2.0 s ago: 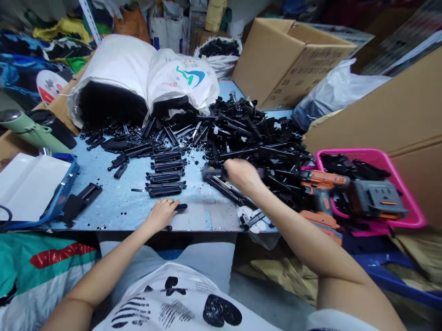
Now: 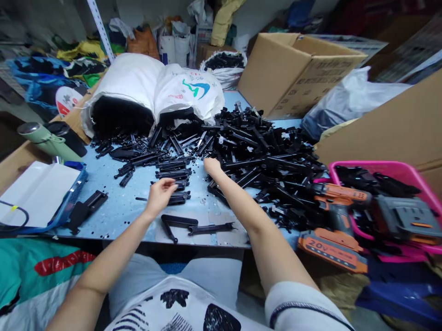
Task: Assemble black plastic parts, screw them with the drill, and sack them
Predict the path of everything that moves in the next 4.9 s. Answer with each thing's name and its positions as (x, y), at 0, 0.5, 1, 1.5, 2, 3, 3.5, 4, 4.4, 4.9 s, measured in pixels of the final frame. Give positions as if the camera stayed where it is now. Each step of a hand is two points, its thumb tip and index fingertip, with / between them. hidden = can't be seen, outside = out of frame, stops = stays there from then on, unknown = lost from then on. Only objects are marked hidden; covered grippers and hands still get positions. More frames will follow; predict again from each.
orange cordless drill: (338, 222) (338, 222) (338, 222) (338, 222) (338, 222) (338, 222) (338, 222) (338, 222) (330, 220) (340, 209)
hinged black plastic part: (176, 223) (176, 223) (171, 224) (174, 222) (180, 223) (177, 289) (179, 224) hidden hidden hidden
long black plastic strip: (211, 228) (211, 228) (211, 228) (211, 228) (209, 227) (206, 297) (186, 228) hidden hidden hidden
left hand: (177, 184)/(175, 181) (159, 211)/(157, 207) (164, 213)/(162, 207) (162, 211)/(161, 209) (192, 234)/(190, 216) (165, 268)/(181, 274) (182, 242)/(185, 216) (186, 168)/(174, 160) (184, 178)/(177, 169) (188, 180)/(180, 170)
right hand: (206, 163)/(205, 163) (196, 176)/(197, 176) (192, 180)/(189, 177) (195, 218)/(193, 219) (197, 232)/(194, 219) (206, 279)/(198, 278) (241, 208)/(255, 199) (317, 200)/(325, 205) (309, 199)/(320, 203) (296, 191)/(305, 190)

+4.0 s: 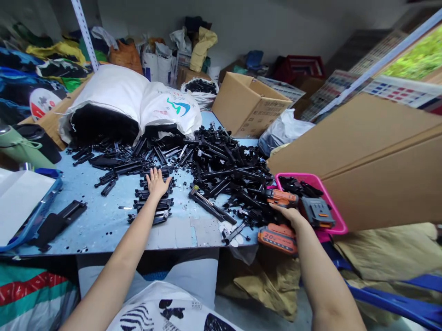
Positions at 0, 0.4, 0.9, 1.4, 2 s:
orange cordless drill: (280, 219) (277, 216) (280, 206) (169, 156) (158, 154)
left hand: (171, 177)/(160, 170) (169, 186)/(162, 178) (173, 188)/(165, 179) (178, 191)/(170, 180) (178, 192)/(170, 180)
right hand: (269, 202)/(274, 205) (264, 202)/(271, 204) (255, 195)/(261, 194) (164, 168)/(168, 166) (155, 165)/(159, 164)

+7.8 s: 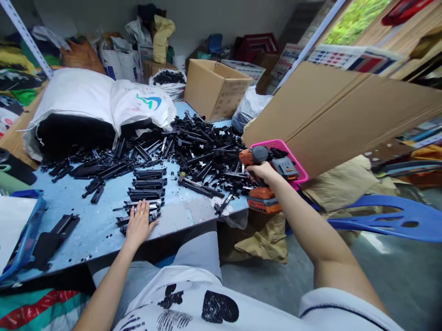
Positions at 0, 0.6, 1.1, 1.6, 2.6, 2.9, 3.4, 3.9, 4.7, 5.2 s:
orange cordless drill: (260, 177) (261, 176) (245, 182) stops
bunch of black plastic assemblies: (146, 197) (146, 197) (146, 197) (146, 197) (145, 211) (140, 215) outside outside hidden hidden
left hand: (157, 218)/(149, 202) (136, 218)/(132, 213) (127, 227)/(125, 227) (127, 222)/(124, 221) (141, 212)/(141, 213) (128, 218)/(129, 213) unknown
right hand: (243, 169)/(244, 170) (242, 170)/(243, 171) (241, 176)/(254, 170) (175, 170)/(173, 166) (146, 204)/(140, 195) (139, 210)/(132, 199) unknown

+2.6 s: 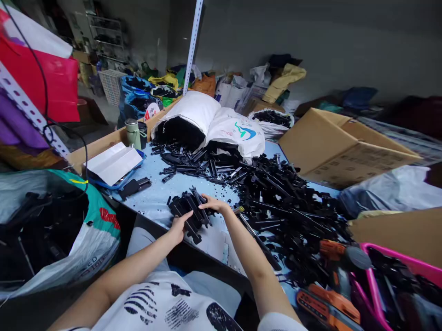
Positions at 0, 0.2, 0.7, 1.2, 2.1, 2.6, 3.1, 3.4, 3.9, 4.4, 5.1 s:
bunch of black plastic assemblies: (191, 211) (190, 211) (39, 200) (14, 223) hidden hidden hidden hidden hidden hidden hidden
hinged black plastic part: hidden hidden hidden hidden hidden hidden hidden hidden (193, 205) (198, 220) (205, 211)
flat black plastic bar: hidden hidden hidden hidden hidden hidden hidden (216, 166) (217, 169) (216, 175) (215, 225)
right hand: (198, 207)/(196, 197) (194, 207)/(191, 196) (25, 197)/(42, 183) (148, 211)/(151, 200) (214, 236)/(214, 230) unknown

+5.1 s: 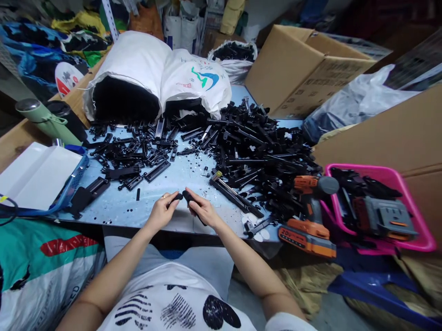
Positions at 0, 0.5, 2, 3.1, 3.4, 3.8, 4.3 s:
hinged black plastic part: (178, 197) (183, 201) (173, 199) (172, 207) (173, 208) (173, 209) (181, 208)
flat black plastic bar: (193, 205) (196, 203) (184, 209) (180, 210) (181, 209) (180, 208) (190, 201)
long black plastic strip: hidden hidden hidden (202, 214) (203, 213) (202, 210) (212, 207)
left hand: (179, 201)/(182, 192) (180, 205)/(185, 195) (175, 201)/(174, 188) (188, 222)/(185, 201) (188, 219)/(185, 202) (187, 217)/(184, 205) (208, 168)/(210, 166)
right hand: (189, 200)/(185, 187) (192, 205)/(187, 191) (197, 185)/(194, 175) (192, 218)/(197, 215) (193, 217)/(198, 214) (193, 214)/(196, 211) (222, 166)/(222, 169)

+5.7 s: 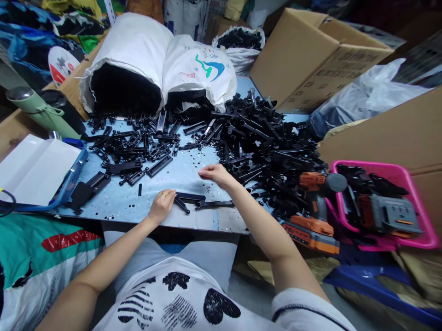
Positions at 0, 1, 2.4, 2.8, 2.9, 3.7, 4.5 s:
small hammer: (237, 186) (237, 186) (237, 186) (237, 186) (237, 186) (229, 183) (237, 177)
hinged black plastic part: (181, 202) (190, 201) (189, 261) (179, 197) (179, 197) (174, 191) (176, 194)
flat black plastic bar: (191, 197) (198, 201) (197, 263) (184, 196) (184, 197) (180, 190) (182, 191)
long black plastic strip: (214, 204) (213, 203) (215, 270) (204, 199) (205, 198) (197, 194) (198, 196)
left hand: (174, 195)/(178, 192) (198, 209)/(199, 193) (184, 241)/(189, 250) (181, 187)/(172, 193) (181, 186)/(172, 192) (167, 194)/(176, 190) (178, 191)/(168, 193)
right hand: (196, 172)/(198, 174) (202, 192)/(210, 192) (229, 253)/(212, 247) (186, 206)/(189, 188) (185, 207)/(186, 185) (231, 188)/(234, 187) (203, 201)/(210, 191)

